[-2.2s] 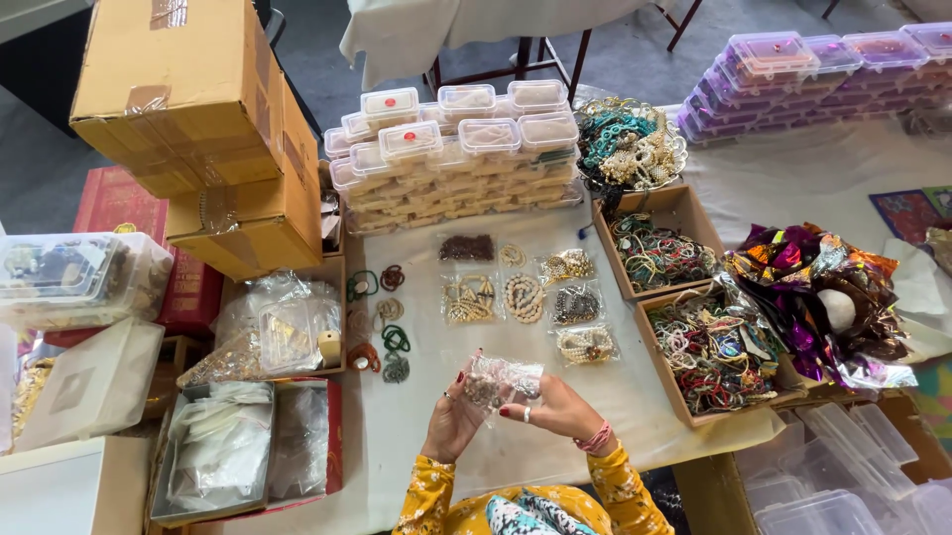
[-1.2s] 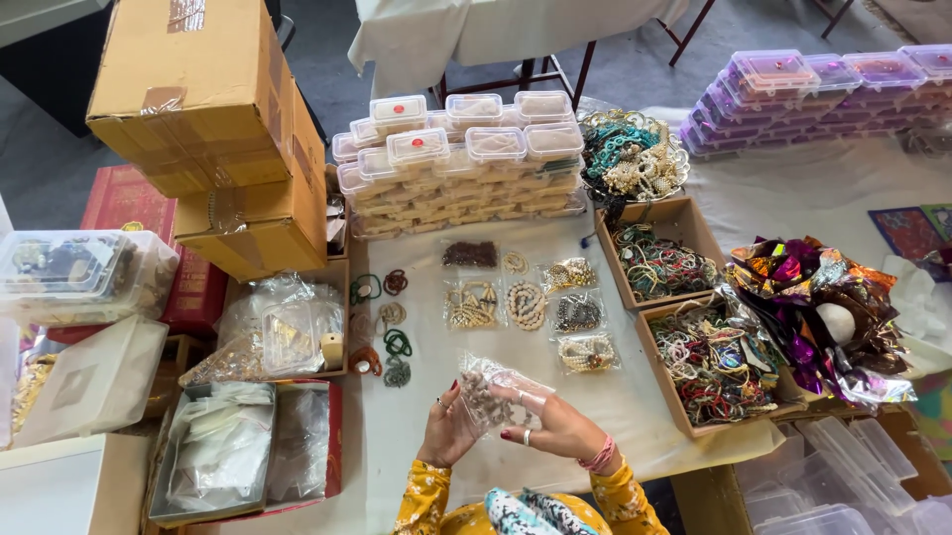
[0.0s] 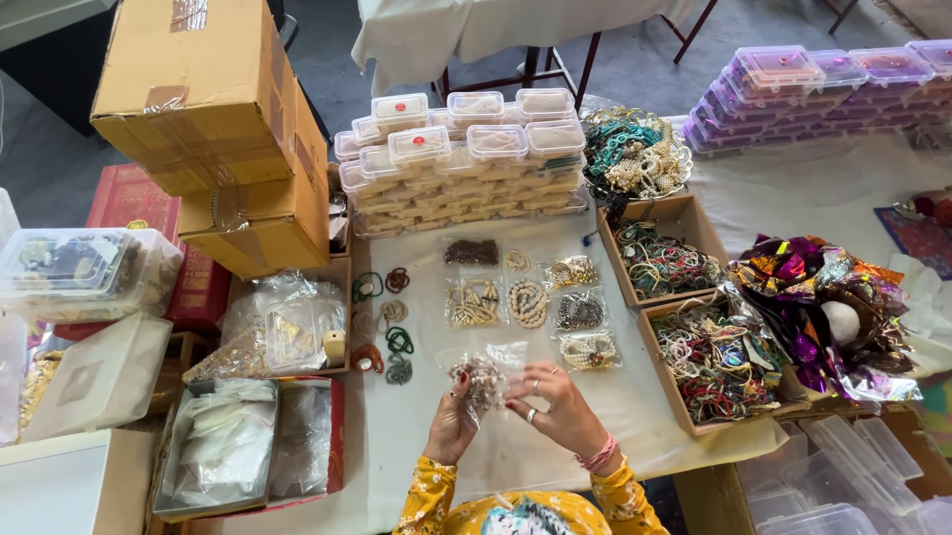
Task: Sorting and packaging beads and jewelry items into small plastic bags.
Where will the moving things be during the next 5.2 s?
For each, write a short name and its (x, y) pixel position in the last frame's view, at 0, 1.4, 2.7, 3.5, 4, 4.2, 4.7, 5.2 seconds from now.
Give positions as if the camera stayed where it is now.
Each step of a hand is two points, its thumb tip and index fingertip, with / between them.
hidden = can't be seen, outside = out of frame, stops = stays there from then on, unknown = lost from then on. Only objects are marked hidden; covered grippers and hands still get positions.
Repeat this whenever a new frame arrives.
clear bag of brown and white beads: (485, 380) (492, 372) (505, 388) (498, 393) (504, 407) (501, 400) (502, 395) (499, 387)
left hand: (463, 378)/(476, 367) (471, 378)/(479, 370) (473, 384)/(470, 377) (499, 394)/(488, 378) (483, 385)/(486, 387) (474, 381)/(483, 381) (449, 374)/(450, 367) (485, 391)/(471, 359)
right hand: (510, 407)/(507, 397) (513, 372)/(508, 357) (532, 363)/(516, 371) (519, 379)/(513, 377) (513, 378)/(506, 382) (517, 378)/(507, 379) (521, 378)/(514, 373) (525, 380)/(519, 373)

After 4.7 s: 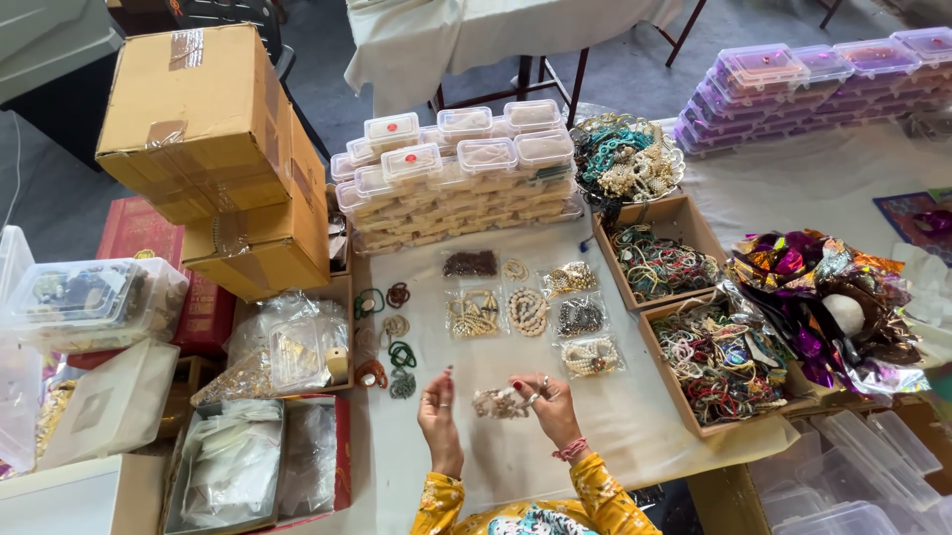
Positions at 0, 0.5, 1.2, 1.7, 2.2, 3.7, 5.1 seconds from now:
clear bag of brown and white beads: (501, 403) (498, 395) (504, 402) (509, 406) (508, 403) (503, 406) (499, 377)
left hand: (448, 384)/(449, 377) (483, 399)/(469, 368) (468, 388)/(490, 380) (494, 397)/(495, 384) (494, 397)/(487, 375) (494, 400)/(492, 391) (476, 381)/(478, 371)
right hand: (519, 385)/(512, 380) (523, 386)/(517, 379) (523, 379)/(513, 375) (521, 379)/(514, 373) (516, 387)/(512, 381) (515, 386)/(512, 384) (527, 365)/(520, 359)

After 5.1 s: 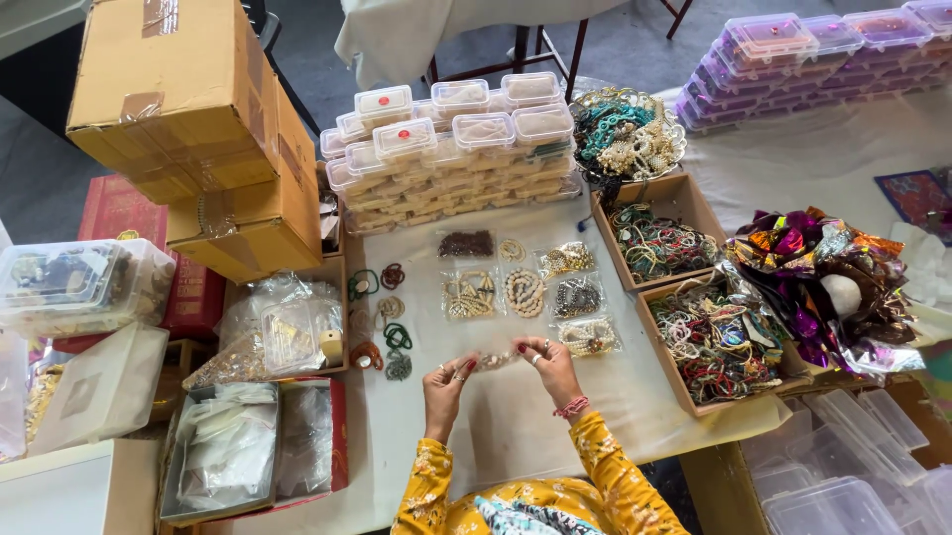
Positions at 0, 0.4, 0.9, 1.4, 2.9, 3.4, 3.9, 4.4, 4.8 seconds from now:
clear bag of brown and white beads: (494, 360) (498, 375) (496, 381) (486, 383) (503, 394) (491, 394) (485, 376) (472, 334) (471, 334)
left hand: (470, 364)/(473, 355) (468, 378)/(475, 376) (459, 383)/(451, 357) (451, 383)/(462, 365) (473, 382)/(477, 397) (472, 383)/(474, 403) (457, 385)/(465, 401) stops
right hand: (522, 348)/(515, 342) (527, 365)/(519, 369) (528, 370)/(534, 356) (506, 403)/(504, 376) (528, 371)/(529, 374) (496, 412)/(497, 373) (490, 391)/(481, 361) (475, 348)/(466, 320) (474, 348)/(464, 320)

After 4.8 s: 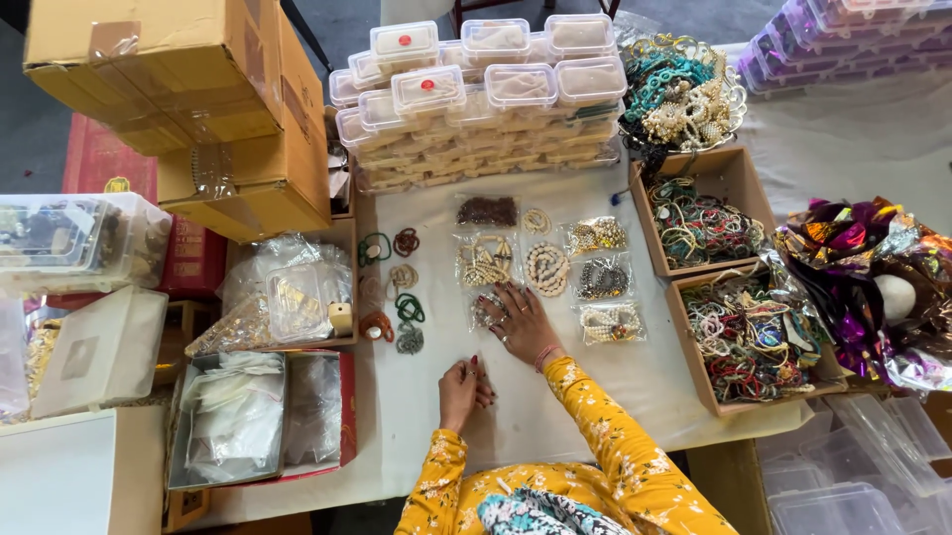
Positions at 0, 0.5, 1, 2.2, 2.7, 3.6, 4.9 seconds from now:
clear bag of brown and white beads: (489, 312) (487, 317) (491, 317) (494, 306) (497, 302) (546, 284) (546, 284)
bag of cream bead strands: (485, 260) (485, 260) (485, 260) (485, 260) (485, 260) (490, 253) (544, 240)
left hand: (472, 363)/(481, 377) (470, 365)/(479, 373) (474, 363)/(483, 373) (481, 353)/(482, 351) (520, 288)/(497, 253) (505, 252)/(498, 222) (569, 235)/(543, 206)
right hand: (491, 327)/(483, 298) (488, 343)/(482, 304) (490, 348)/(481, 313) (522, 290)/(532, 255) (518, 239)/(520, 205) (538, 303)/(534, 271) (529, 362)/(524, 334)

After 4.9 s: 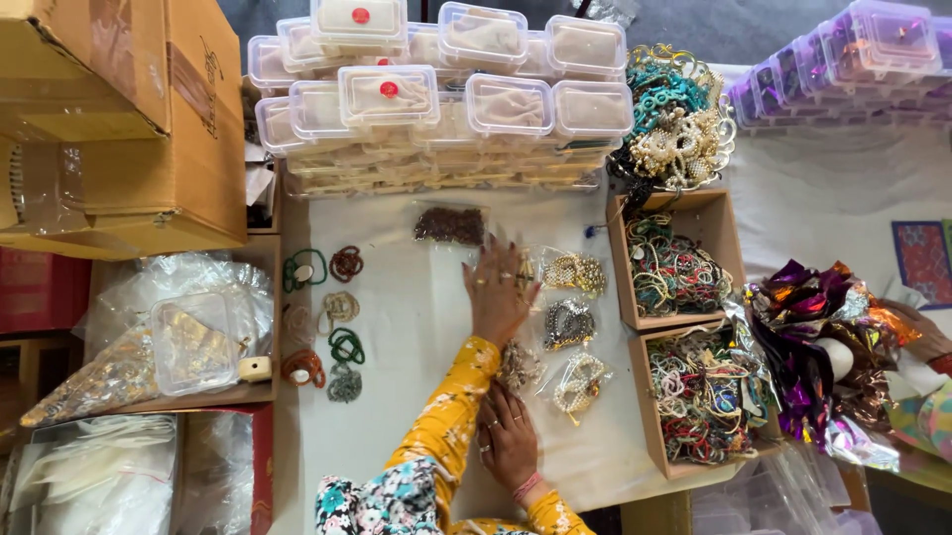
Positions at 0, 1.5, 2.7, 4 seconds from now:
clear bag of brown and white beads: (519, 364) (519, 364) (519, 364) (496, 351)
bag of cream bead strands: (509, 272) (511, 277) (497, 241) (497, 241)
bag of white and gold pearls: (579, 385) (579, 385) (586, 389) (580, 361)
left hand: (543, 284)/(516, 244) (513, 304)/(511, 270) (589, 368)/(580, 320) (565, 401)/(577, 352)

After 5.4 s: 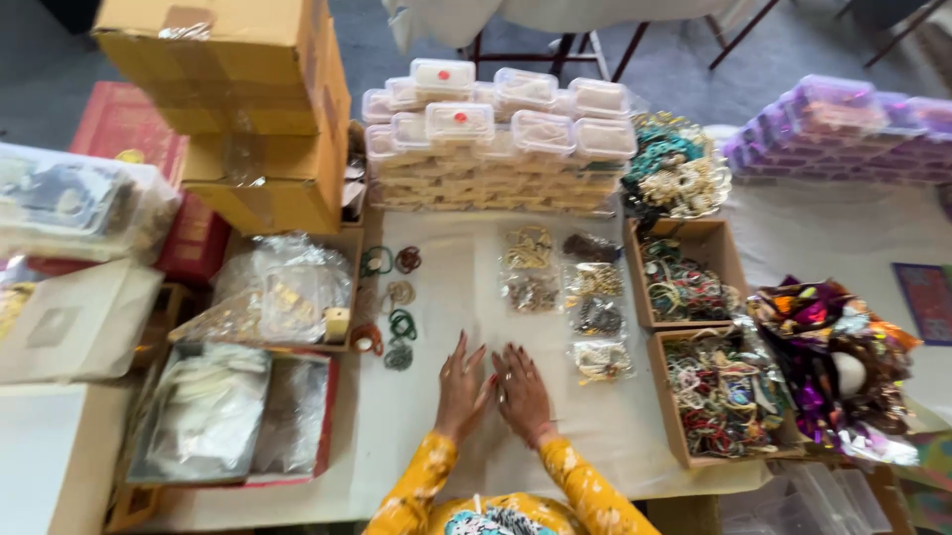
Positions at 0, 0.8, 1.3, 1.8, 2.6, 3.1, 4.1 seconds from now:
coiled large white bead necklace: hidden hidden (494, 374) (475, 367) (457, 341) (457, 349) (457, 349)
small cream bead coil: hidden (469, 312) (439, 262) stops
left hand: (493, 379)/(483, 347) (430, 413)/(410, 386) (432, 410)/(412, 386) (433, 412)/(413, 388) (424, 402)/(408, 382) (307, 276)/(307, 266) unknown
right hand: (498, 382)/(495, 353) (455, 358)/(460, 319) (437, 298)/(442, 263) (465, 395)/(466, 356) (455, 393)/(466, 349) (477, 403)/(488, 367) (483, 392)/(482, 369)

